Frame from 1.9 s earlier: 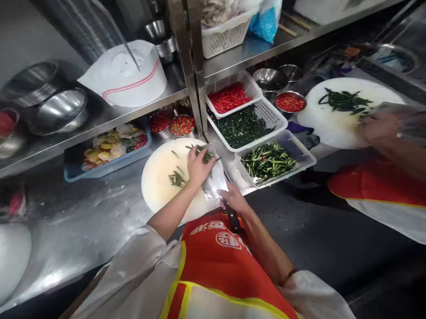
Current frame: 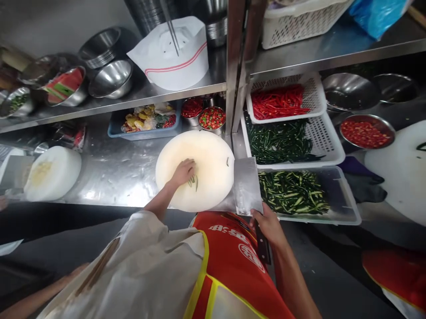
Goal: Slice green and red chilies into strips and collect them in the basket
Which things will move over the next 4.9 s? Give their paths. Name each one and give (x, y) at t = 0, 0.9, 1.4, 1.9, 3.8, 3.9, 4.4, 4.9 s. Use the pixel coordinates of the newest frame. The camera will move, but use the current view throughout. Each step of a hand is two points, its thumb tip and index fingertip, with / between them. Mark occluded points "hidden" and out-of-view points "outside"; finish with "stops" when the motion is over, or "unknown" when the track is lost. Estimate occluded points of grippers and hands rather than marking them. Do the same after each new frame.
steel cleaver: (248, 190) (222, 187) (259, 200) (304, 217) (295, 214) (293, 220) (275, 212) (260, 192)
small bunch of green chili strips: (192, 177) (213, 166) hidden hidden hidden hidden hidden hidden
handful of whole green chilies: hidden hidden hidden hidden hidden hidden (302, 130) (210, 124)
left hand: (193, 167)/(196, 164) (218, 165)/(216, 160) (295, 183)/(296, 187) (256, 162)/(273, 153) (286, 155)/(297, 147) (289, 155)/(301, 147) (295, 141)/(303, 131) (216, 136)/(217, 124)
right hand: (249, 208)/(250, 209) (223, 199)/(222, 196) unknown

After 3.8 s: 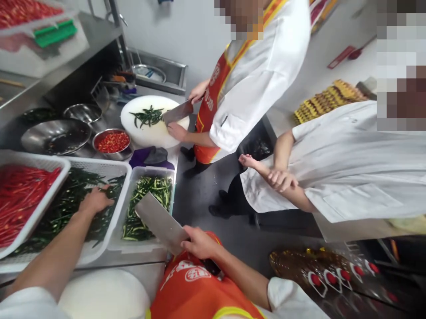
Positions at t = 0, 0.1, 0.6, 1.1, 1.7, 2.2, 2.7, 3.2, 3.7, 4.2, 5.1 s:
steel cleaver: (163, 225) (167, 229) (159, 244) (135, 261) outside outside outside (75, 307) (72, 309) outside outside
handful of whole green chilies: hidden hidden (70, 204) outside outside outside outside outside stops
left hand: (116, 200)/(113, 185) (116, 198)/(114, 184) (88, 205)/(82, 193) outside outside outside outside outside outside outside outside
right hand: (185, 245)/(184, 243) (186, 252)/(185, 248) (176, 265)/(174, 261) (159, 277)/(161, 270) outside outside (130, 312)/(123, 303) (113, 298)/(108, 296) (110, 297)/(109, 292) (100, 298)/(101, 292) (95, 304)/(98, 295)

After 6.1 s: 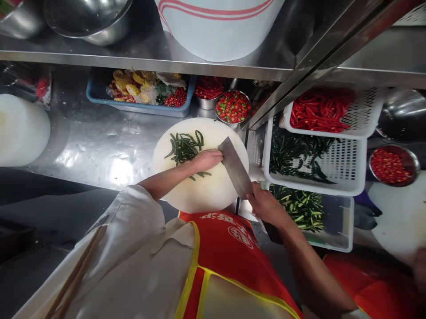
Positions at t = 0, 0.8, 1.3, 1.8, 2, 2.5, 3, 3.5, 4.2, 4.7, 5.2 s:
steel cleaver: (236, 169) (233, 164) (227, 159) (228, 178) (233, 172) (231, 166) (232, 168) (226, 157) (234, 167) (230, 165) (227, 160)
single green chili: hidden hidden hidden (208, 149) (213, 146) (216, 159) (217, 160) (215, 161) hidden hidden hidden
left hand: (221, 160)/(220, 163) (216, 153)/(216, 157) (219, 157)/(217, 161) (204, 146)/(208, 149) (205, 147)/(207, 148) (214, 156)/(214, 158) (215, 156)/(214, 159) (213, 154)/(212, 157) (205, 147)/(207, 149) (214, 156)/(216, 157) (215, 156)/(214, 159)
right hand: (246, 192)/(245, 188) (244, 191)/(242, 188) (238, 184)/(237, 181) (242, 204)/(240, 201) (243, 198)/(242, 196) (243, 191)/(243, 187) (244, 193)/(245, 190) (235, 180)/(236, 178) (244, 192)/(244, 190) (242, 190)/(241, 188) (238, 183)/(239, 180)

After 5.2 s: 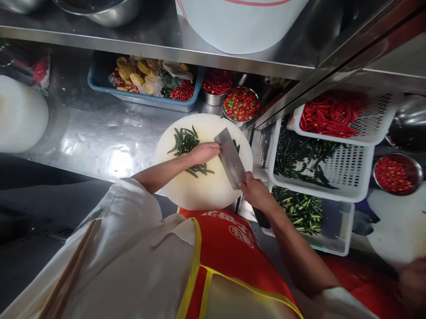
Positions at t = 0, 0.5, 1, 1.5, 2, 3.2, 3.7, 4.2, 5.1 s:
steel cleaver: (230, 159) (228, 169) (234, 165) (228, 153) (231, 166) (233, 163) (237, 167) (233, 163) (227, 159)
single green chili: hidden hidden hidden hidden hidden (202, 141) (202, 141) (206, 141) (219, 158)
left hand: (218, 154)/(217, 157) (193, 132)/(196, 135) (219, 155)/(216, 158) (217, 155)/(216, 158) (196, 148)/(199, 149) unknown
right hand: (240, 183)/(242, 180) (241, 192)/(240, 189) (244, 190)/(244, 188) (235, 177)/(235, 175) (241, 189)/(240, 187) (240, 188)/(241, 185) (243, 192)/(244, 189) (240, 190)/(241, 188) (236, 184)/(236, 181)

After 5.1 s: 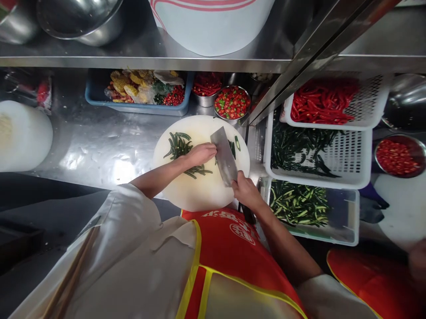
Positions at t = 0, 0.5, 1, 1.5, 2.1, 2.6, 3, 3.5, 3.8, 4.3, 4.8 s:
steel cleaver: (224, 158) (224, 168) (229, 161) (227, 160) (222, 151) (227, 164) (228, 163) (222, 153) (225, 168) stops
left hand: (216, 155)/(214, 159) (185, 136)/(188, 137) (195, 136)/(199, 137) (213, 154)/(214, 157) (212, 153)/(213, 156) (193, 137)/(196, 137) (215, 158)/(215, 162) (216, 158)/(214, 163) (193, 144)/(195, 145) (203, 154)/(208, 156) unknown
right hand: (235, 182)/(235, 179) (238, 191)/(237, 188) (238, 185)/(238, 182) (239, 183)/(240, 180) (233, 175)/(233, 172) (239, 186)/(239, 183) (240, 186)/(240, 184) (232, 177)/(232, 173) (238, 191)/(237, 187) stops

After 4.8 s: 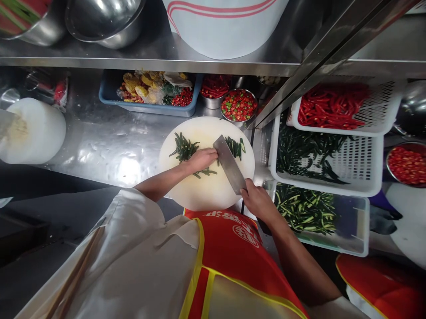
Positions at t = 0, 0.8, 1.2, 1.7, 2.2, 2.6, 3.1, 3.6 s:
steel cleaver: (230, 166) (226, 167) (232, 165) (235, 171) (226, 155) (229, 176) (231, 172) (233, 173)
right hand: (242, 189)/(242, 186) (240, 189)/(240, 185) (244, 188)/(244, 186) (248, 194)/(248, 191) (236, 179)/(236, 175) (243, 198)/(242, 197) (242, 194)/(242, 192) (245, 195)/(245, 192)

